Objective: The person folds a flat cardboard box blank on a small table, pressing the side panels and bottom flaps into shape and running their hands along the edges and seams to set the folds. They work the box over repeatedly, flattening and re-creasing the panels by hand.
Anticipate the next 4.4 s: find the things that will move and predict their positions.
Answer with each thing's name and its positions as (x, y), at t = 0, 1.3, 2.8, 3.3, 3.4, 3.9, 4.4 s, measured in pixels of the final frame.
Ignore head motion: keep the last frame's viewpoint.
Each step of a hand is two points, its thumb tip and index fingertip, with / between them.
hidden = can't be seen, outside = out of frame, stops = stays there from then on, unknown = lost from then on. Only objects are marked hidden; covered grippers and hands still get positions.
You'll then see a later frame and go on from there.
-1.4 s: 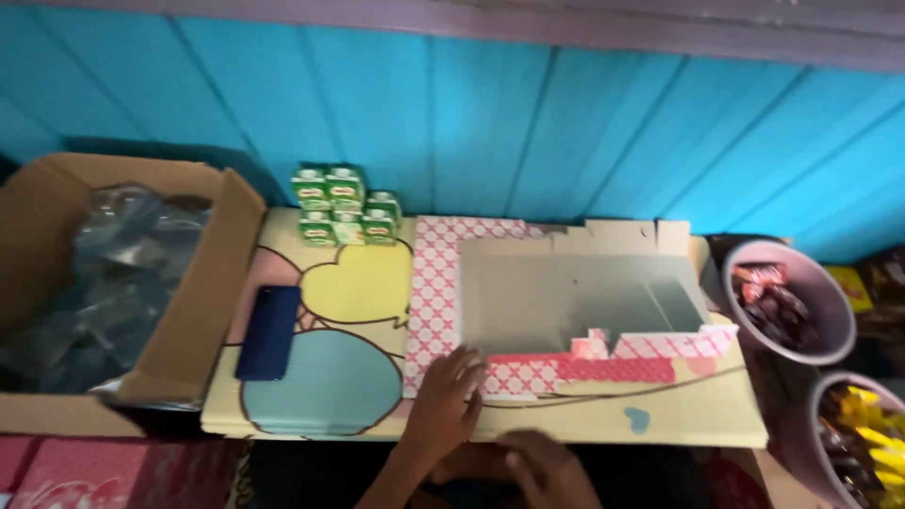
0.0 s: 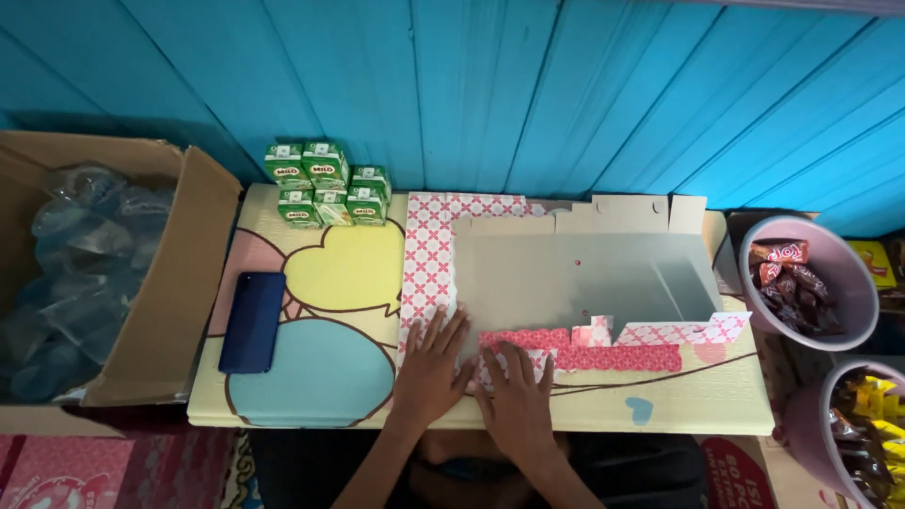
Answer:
right hand: (474, 386)/(486, 349) (514, 379)/(530, 351) unknown

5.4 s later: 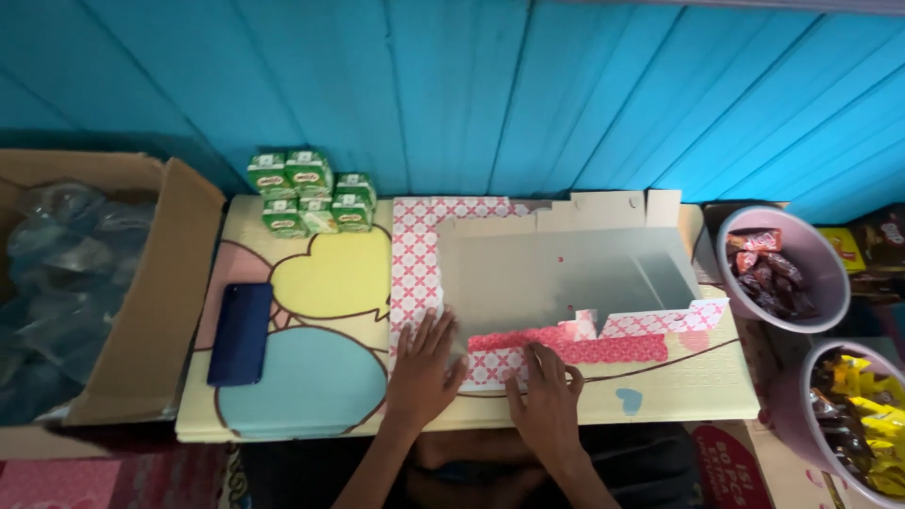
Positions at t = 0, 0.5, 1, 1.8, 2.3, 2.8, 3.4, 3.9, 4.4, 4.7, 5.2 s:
pink patterned cardboard box blank with grey inside: (561, 273) (557, 272) (557, 278) (559, 279) (551, 278) (547, 295) (548, 296) (543, 301) (544, 306) (533, 301) (519, 300)
left hand: (463, 359)/(452, 319) (462, 362)/(451, 322) (463, 369)/(456, 330) (467, 364)/(462, 350) (466, 362)/(458, 366) (456, 385)/(448, 373) (467, 390)/(464, 394) (470, 394)/(470, 396) (471, 394)/(473, 394) (453, 394)/(447, 386) (412, 384)/(404, 348)
right hand: (508, 379)/(528, 348) (486, 380)/(504, 346) (489, 354)/(486, 334) (491, 360)/(489, 341) (539, 373)/(510, 388) (559, 364)/(537, 393) (538, 360)/(522, 395) (515, 373)/(501, 397) (487, 384)/(471, 398) (484, 408)/(474, 432) (450, 410)/(470, 363)

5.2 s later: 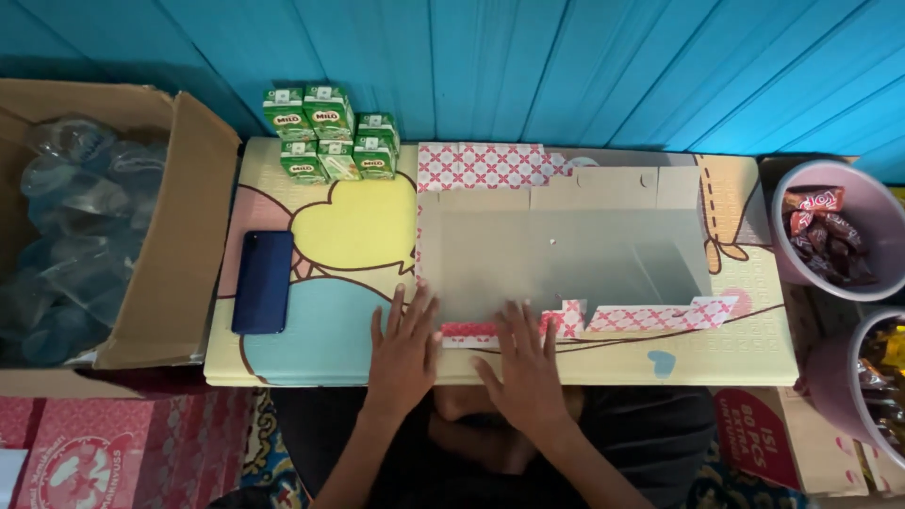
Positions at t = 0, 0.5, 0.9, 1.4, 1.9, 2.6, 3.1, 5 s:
pink patterned cardboard box blank with grey inside: (556, 254) (559, 253) (555, 248) (553, 246) (555, 245) (559, 248) (559, 244) (533, 257)
left hand: (439, 335)/(431, 297) (434, 335)/(436, 294) (434, 334)/(433, 292) (446, 345)/(451, 308) (448, 343)/(452, 307) (445, 342)/(452, 307) (443, 340)/(452, 303) (444, 388)/(447, 366)
right hand: (476, 362)/(499, 316) (461, 367)/(497, 313) (458, 392)/(499, 333) (438, 378)/(462, 324) (429, 374)/(456, 322) (471, 367)/(495, 324) (493, 359)/(518, 320) unknown

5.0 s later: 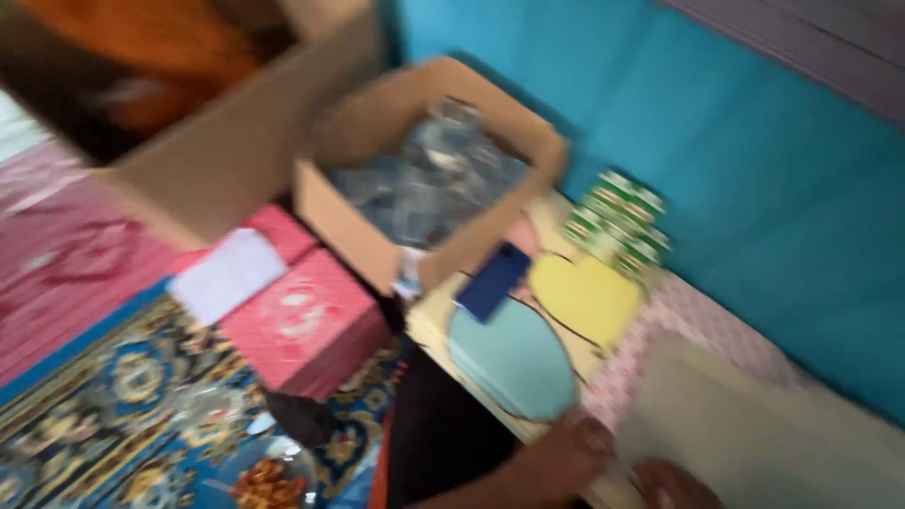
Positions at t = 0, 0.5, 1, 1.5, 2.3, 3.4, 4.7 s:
pink patterned cardboard box blank with grey inside: (771, 438) (805, 460) (820, 480) (837, 473) (835, 472) (837, 471) (811, 465)
left hand: (593, 473)/(605, 457) (621, 462)/(631, 441) (628, 455)/(633, 440) (645, 451)/(643, 442) (645, 450)/(641, 443) (644, 449)/(640, 441) (631, 442)/(630, 435)

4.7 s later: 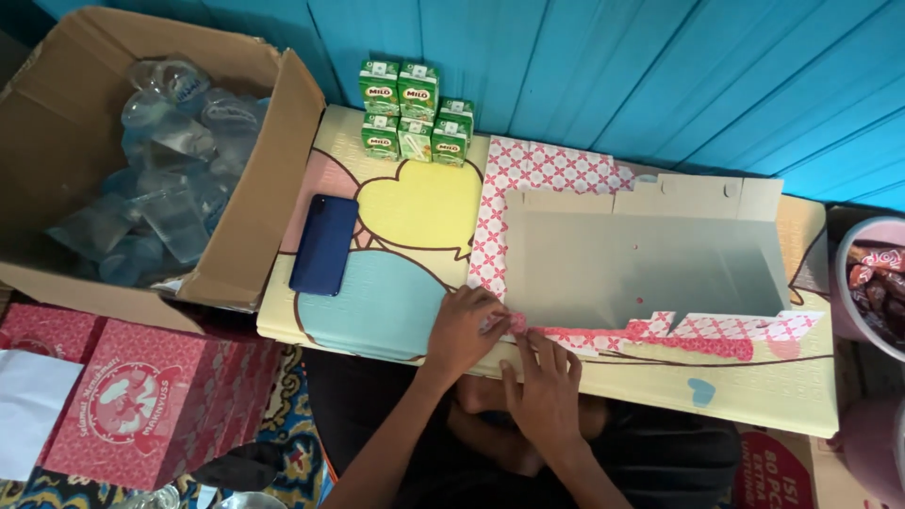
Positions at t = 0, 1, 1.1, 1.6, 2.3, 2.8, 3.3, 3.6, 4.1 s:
pink patterned cardboard box blank with grey inside: (636, 260) (628, 275) (623, 280) (614, 287) (610, 290) (609, 280) (616, 271) (593, 265) (593, 265)
left hand: (507, 321)/(502, 315) (508, 368)/(505, 362) (510, 377)/(504, 375) (505, 417)/(498, 427) (492, 417)/(500, 417) (487, 435)/(489, 428) outside outside outside
right hand: (505, 368)/(518, 331) (523, 399)/(506, 404) (526, 389)/(505, 404) (520, 396)/(510, 436) (517, 394)/(509, 434) (505, 386)/(495, 420) (484, 368)/(476, 392) (372, 419)/(371, 418) outside

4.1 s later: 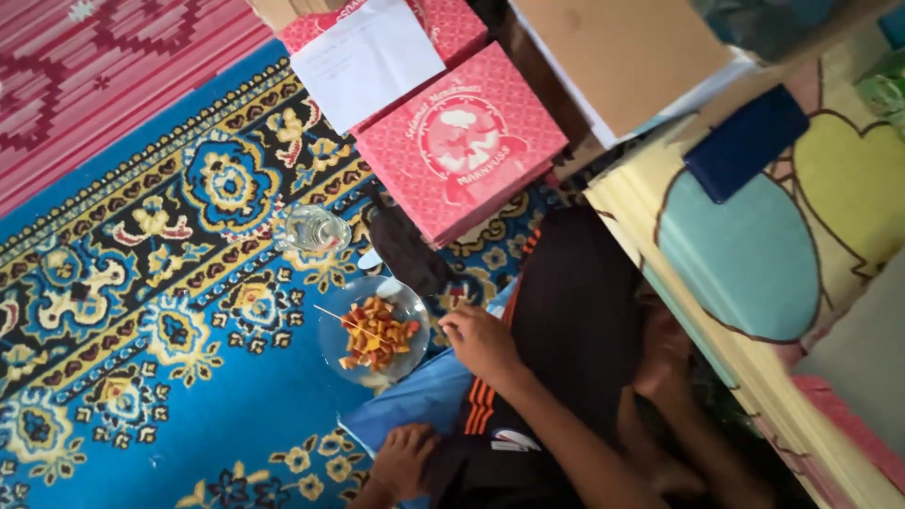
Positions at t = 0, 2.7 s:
left hand: (435, 470)/(438, 434) (668, 316)/(691, 288)
right hand: (449, 331)/(444, 325) outside

